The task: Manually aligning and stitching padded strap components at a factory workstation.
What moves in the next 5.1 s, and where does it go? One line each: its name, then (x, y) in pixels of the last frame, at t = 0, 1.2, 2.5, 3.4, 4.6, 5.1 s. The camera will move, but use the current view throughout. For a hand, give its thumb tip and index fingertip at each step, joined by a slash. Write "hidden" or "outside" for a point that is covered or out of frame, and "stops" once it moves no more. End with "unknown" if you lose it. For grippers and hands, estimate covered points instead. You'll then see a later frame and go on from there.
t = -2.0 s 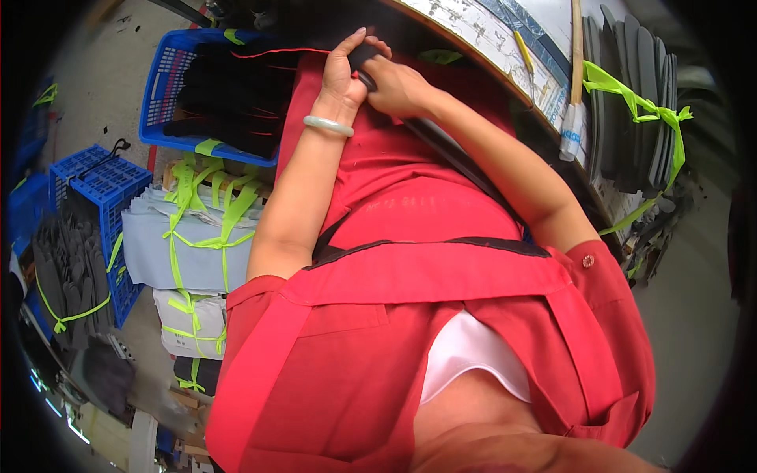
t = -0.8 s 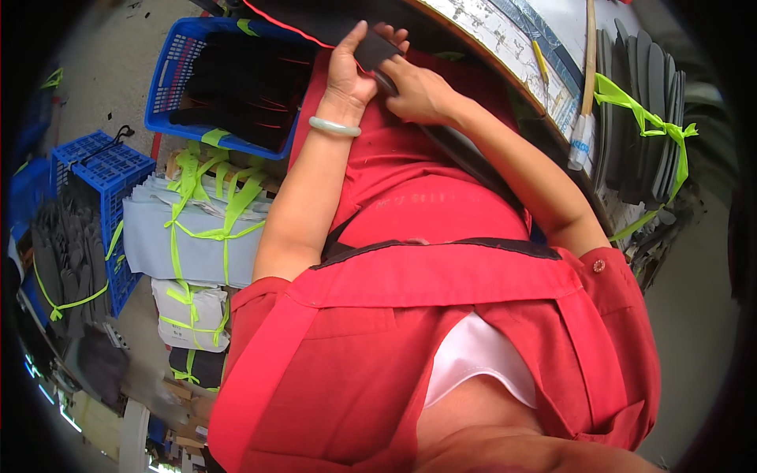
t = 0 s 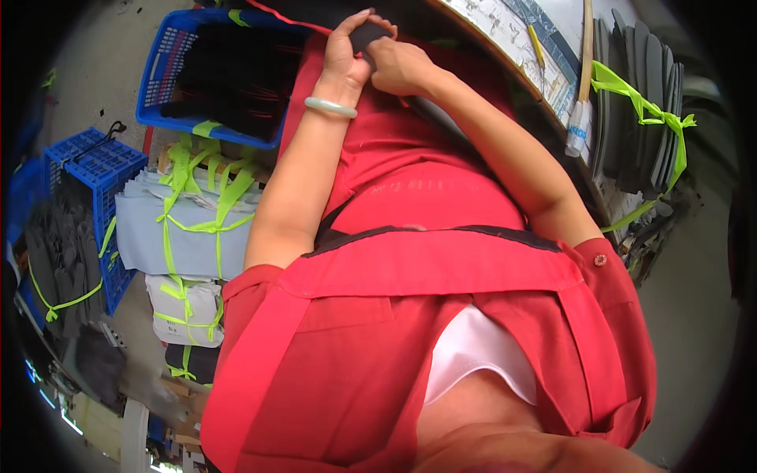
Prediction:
black and red fabric strap sleeve: (313, 12) (323, 11) (334, 11) (331, 16) (326, 2) (332, 4)
gray foam padding strip: (423, 106) (390, 81) (379, 61) (372, 69) (364, 62) (359, 52)
left hand: (364, 19)/(372, 16) (353, 10)/(378, 15) (351, 2)/(380, 12) (345, 14)/(366, 17) (364, 17)/(370, 14) (363, 17)/(382, 16)
right hand: (387, 82)/(376, 67) (391, 83)/(369, 52) (389, 76)/(367, 43) (386, 83)/(374, 60) (381, 57)/(361, 47) (388, 58)/(368, 46)

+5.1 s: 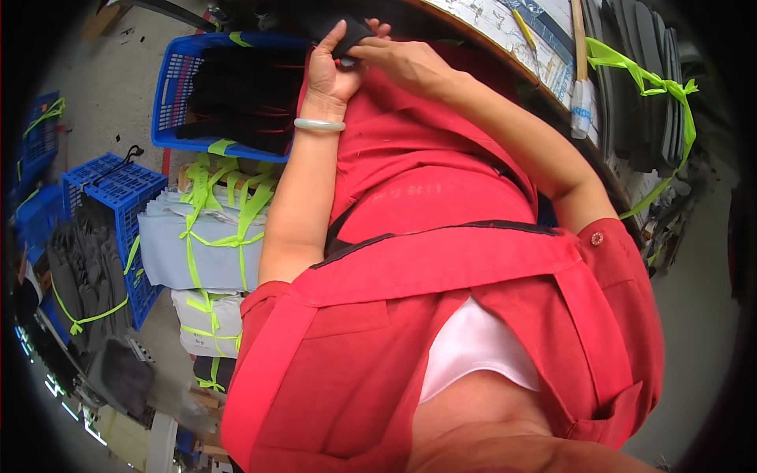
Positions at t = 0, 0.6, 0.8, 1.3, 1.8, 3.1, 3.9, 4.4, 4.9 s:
black and red fabric strap sleeve: (313, 18) (247, 33) (346, 16) (422, 5) (345, 30) (221, 58) (237, 47) (248, 36) (270, 63)
left hand: (345, 25)/(364, 22) (331, 90)/(336, 73) (378, 103)/(403, 100) (387, 76)/(399, 112) (381, 62)/(393, 58) (268, 39)/(284, 31) (287, 45)/(288, 41) (330, 59)/(328, 49) (282, 33)/(275, 33)
right hand: (377, 61)/(356, 53) (358, 61)/(344, 40) (329, 19)/(303, 25) outside (325, 6)/(318, 18) (375, 62)/(373, 76) (379, 103)/(379, 117) (355, 74)/(359, 75) (389, 107)/(396, 103)

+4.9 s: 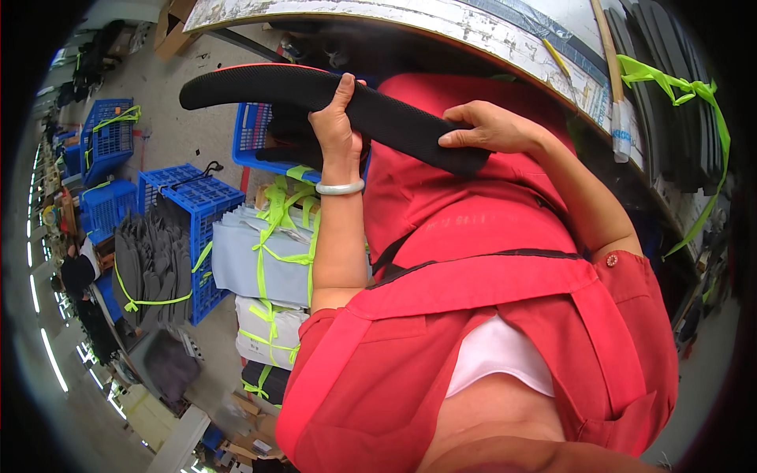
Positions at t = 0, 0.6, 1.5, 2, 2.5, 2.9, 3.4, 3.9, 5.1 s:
black and red fabric strap sleeve: (343, 99) (358, 86) (414, 96) (442, 123) (461, 125) (471, 140) (475, 136) (443, 131) (381, 133)
yellow-handled awl: (556, 58) (556, 58) (556, 58) (556, 58) (556, 58) (556, 58) (556, 58) (556, 58) (439, 97)
left hand: (351, 74)/(345, 74) (342, 59)/(341, 59) (404, 80)/(389, 67) (387, 91)/(384, 84) (399, 99)/(398, 91) (414, 108)/(413, 101) (403, 110)/(407, 113) (370, 105)/(373, 83) (403, 110)/(407, 97)
right hand: (442, 139)/(450, 137) (428, 102)/(426, 90) (420, 77)/(428, 81) (414, 91)/(418, 93) (410, 92)/(417, 97) (396, 92)/(403, 92) (387, 98)/(397, 101) (413, 109)/(412, 126) (445, 105)/(439, 97)

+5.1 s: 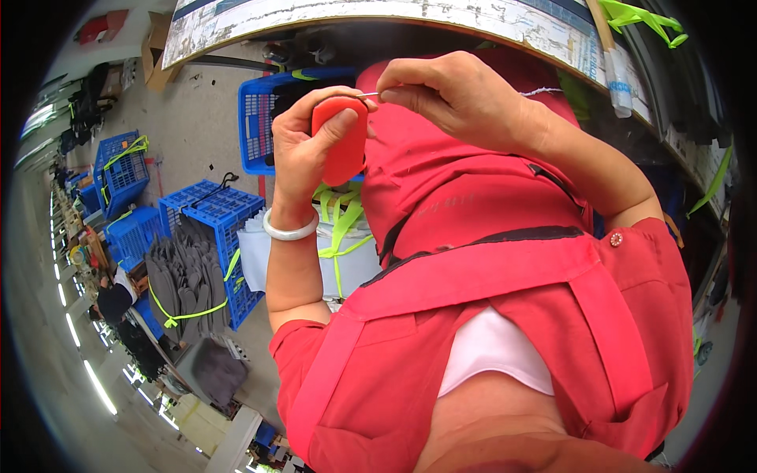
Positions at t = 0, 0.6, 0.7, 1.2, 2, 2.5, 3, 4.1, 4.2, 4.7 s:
black and red fabric strap sleeve: (341, 140) (338, 149) (338, 147) (365, 125) (374, 127) (384, 114) (373, 160) (393, 181) (391, 182) (338, 114)
yellow-handled awl: (381, 93) (371, 119) (368, 114) (389, 104) (399, 113) (438, 42) hidden hidden hidden hidden
left hand: (355, 113)/(360, 97) (343, 121)/(353, 108) (345, 116)/(353, 101) (385, 125)/(387, 109) (392, 130)/(395, 116) (405, 126)/(400, 90) (413, 114)/(409, 96) (428, 119)/(425, 110) (427, 118)/(424, 109) (345, 112)/(357, 116)
right hand: (395, 97)/(390, 90) (382, 121)/(375, 124) (384, 115)/(375, 124) (404, 102)/(403, 100) (412, 112)/(409, 106) (458, 43)/(447, 38) (414, 87)/(415, 90) (410, 68)/(418, 89) (411, 63)/(418, 88) (380, 41)/(389, 48)

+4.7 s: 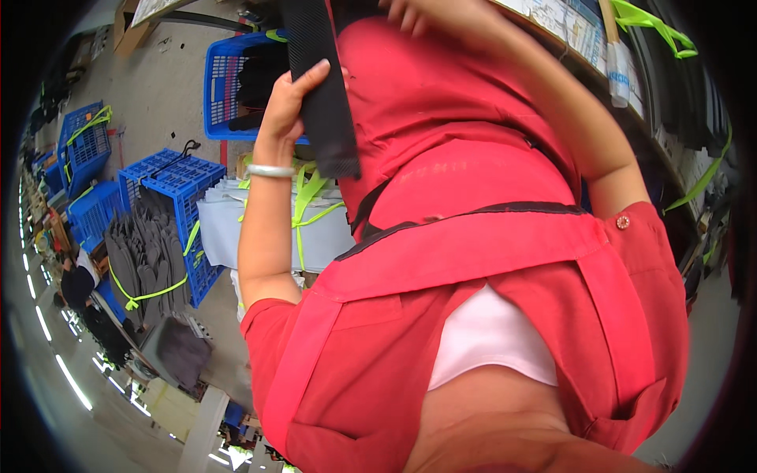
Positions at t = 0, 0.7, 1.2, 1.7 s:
black and red fabric strap sleeve: (317, 65) (274, 35) (285, 96) (278, 59)
left hand: (326, 63)/(338, 70) (352, 79)/(343, 67) (232, 75)/(241, 63) (303, 55)/(314, 51)
right hand: outside/(385, 2) (364, 90)/(364, 87) (386, 107)/(389, 106) (371, 75)/(377, 66)

